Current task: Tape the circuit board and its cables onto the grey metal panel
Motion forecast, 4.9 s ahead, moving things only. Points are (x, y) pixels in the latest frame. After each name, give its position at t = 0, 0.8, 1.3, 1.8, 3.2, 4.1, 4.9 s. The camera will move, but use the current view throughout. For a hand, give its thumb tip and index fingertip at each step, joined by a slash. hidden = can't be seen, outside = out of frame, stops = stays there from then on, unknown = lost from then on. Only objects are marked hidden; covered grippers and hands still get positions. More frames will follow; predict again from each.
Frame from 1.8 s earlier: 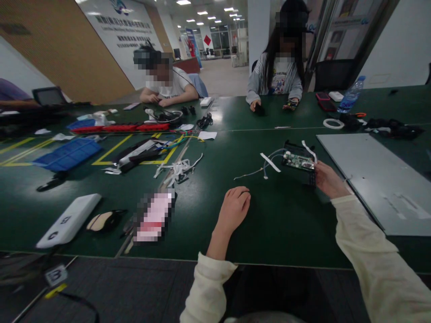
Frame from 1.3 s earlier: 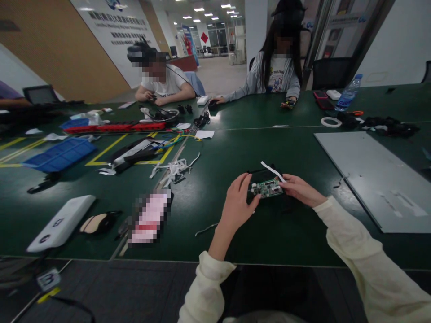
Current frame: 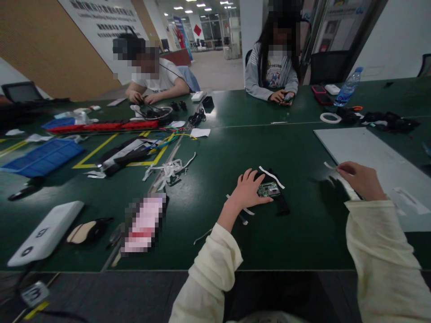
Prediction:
white tape strip: (341, 179) (307, 185) (278, 190) (255, 185) (269, 182) (268, 184) (261, 178)
left hand: (272, 200)/(266, 176) (272, 201)/(268, 177) (274, 191)/(275, 191) (259, 180)/(262, 170) (261, 170)/(273, 180) (264, 175)/(262, 158) (270, 200)/(261, 166)
right hand: (336, 173)/(336, 171) (289, 194)/(284, 192) (285, 190)/(280, 187) (266, 187)/(266, 181) (276, 184)/(274, 177) (274, 185)/(272, 178) (324, 169)/(324, 163)

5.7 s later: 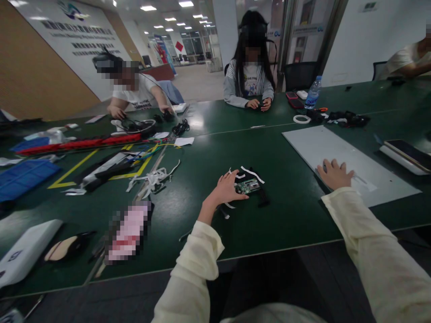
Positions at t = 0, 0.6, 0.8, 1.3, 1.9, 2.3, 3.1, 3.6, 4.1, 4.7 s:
green circuit board in black frame with cables: (247, 187) (247, 177) (243, 167) (248, 162) (253, 180) (254, 181) (249, 181) stops
grey metal panel: (341, 164) (324, 171) (314, 177) (265, 183) (253, 192) stops
white tape strip: (236, 174) (233, 163) (227, 151) (232, 143) (241, 166) (242, 170) (255, 179) (265, 185) (268, 191) (272, 189)
white tape strip: (228, 205) (225, 199) (223, 193) hidden hidden hidden (228, 195) stops
white tape strip: (253, 173) (256, 161) (255, 148) (260, 142) (262, 170) stops
left hand: (248, 198)/(240, 171) (247, 190)/(239, 160) (245, 181)/(236, 147) (247, 175)/(241, 139) (252, 193)/(248, 166) (253, 195)/(249, 169) (264, 186)/(260, 170) (275, 194)/(268, 175) (261, 202)/(256, 185) (273, 208)/(266, 191)
right hand: (320, 166)/(324, 162) (306, 180)/(308, 170) (297, 187)/(297, 175) (275, 205)/(267, 190) (283, 188)/(275, 185) (279, 191)/(271, 185) (266, 184)/(263, 183) (272, 185)/(271, 185) (275, 187)/(275, 188) (276, 187)/(277, 188)

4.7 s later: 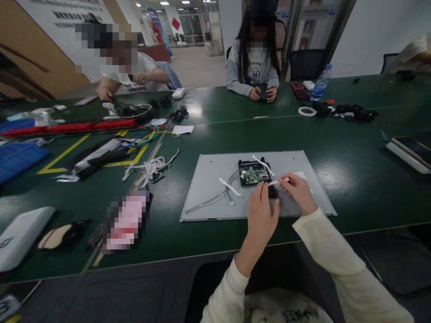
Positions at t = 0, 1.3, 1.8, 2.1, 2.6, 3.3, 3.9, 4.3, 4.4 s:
left hand: (276, 202)/(269, 184) (277, 204)/(272, 187) (273, 206)/(270, 188) (272, 206)/(270, 188) (272, 206)/(269, 188) (267, 192)/(268, 176) (264, 172)/(257, 162) stops
right hand: (280, 181)/(280, 181) (288, 184)/(286, 179) (274, 204)/(272, 186) (273, 205)/(271, 186) (273, 206)/(272, 186) (272, 207)/(272, 187) (270, 207)/(269, 184) stops

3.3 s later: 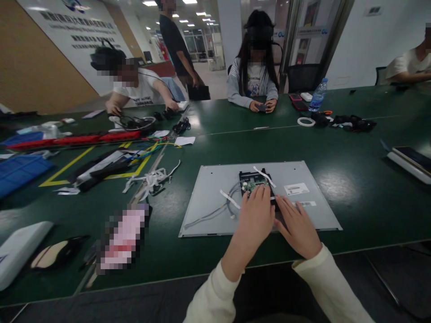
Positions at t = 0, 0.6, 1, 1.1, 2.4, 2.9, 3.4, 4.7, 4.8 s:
white tape strip: (230, 199) (230, 199) (230, 199) (230, 199) (230, 199) (230, 199) (225, 204) (221, 199) (220, 198)
left hand: (270, 205)/(270, 189) (267, 183)/(259, 173) (265, 183)/(256, 173) (264, 184)/(256, 173) (274, 217)/(271, 202) (233, 212)/(225, 200) (219, 213)/(218, 202) (216, 210)/(219, 208) (216, 208)/(219, 207)
right hand: (276, 220)/(275, 199) (273, 220)/(272, 196) (274, 219)/(271, 195) (274, 220)/(271, 196) (280, 221)/(273, 198) (280, 219)/(276, 197) (263, 221)/(253, 206) (235, 209)/(234, 209) (234, 208)/(233, 208)

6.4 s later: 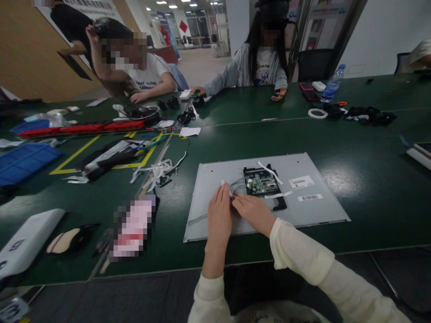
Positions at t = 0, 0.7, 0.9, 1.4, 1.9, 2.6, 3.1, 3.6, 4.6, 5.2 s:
left hand: (227, 203)/(230, 186) (232, 198)/(228, 185) (235, 196)/(229, 180) (270, 172)/(266, 161) (268, 173)/(265, 161) (266, 173)/(266, 162) (266, 172)/(264, 161) (264, 172)/(262, 160) (270, 213)/(265, 195) (266, 227)/(260, 210)
right hand: (237, 207)/(234, 206) (250, 233)/(243, 215) (281, 194)/(274, 181) (281, 176)/(274, 169) (282, 176)/(275, 170) (281, 179)/(276, 178) (286, 180)/(282, 180) (283, 190)/(281, 191) (300, 176)/(296, 170) (300, 181)/(299, 171)

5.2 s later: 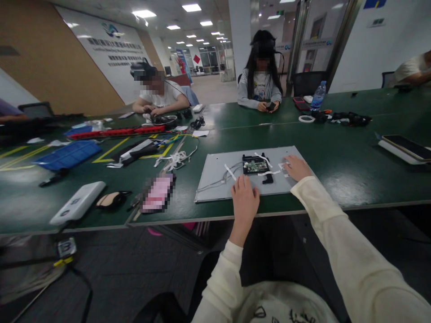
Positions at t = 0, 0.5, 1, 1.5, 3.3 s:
grey metal panel: (252, 172) (252, 172) (252, 172) (267, 171) hidden
left hand: (253, 189)/(249, 177) (232, 174)/(228, 165) (225, 171)/(221, 161) (218, 170)/(217, 162) (226, 176)/(228, 168)
right hand: (285, 164)/(285, 158) (284, 165)/(284, 159) (271, 194)/(262, 175) (276, 193)/(268, 172) unknown

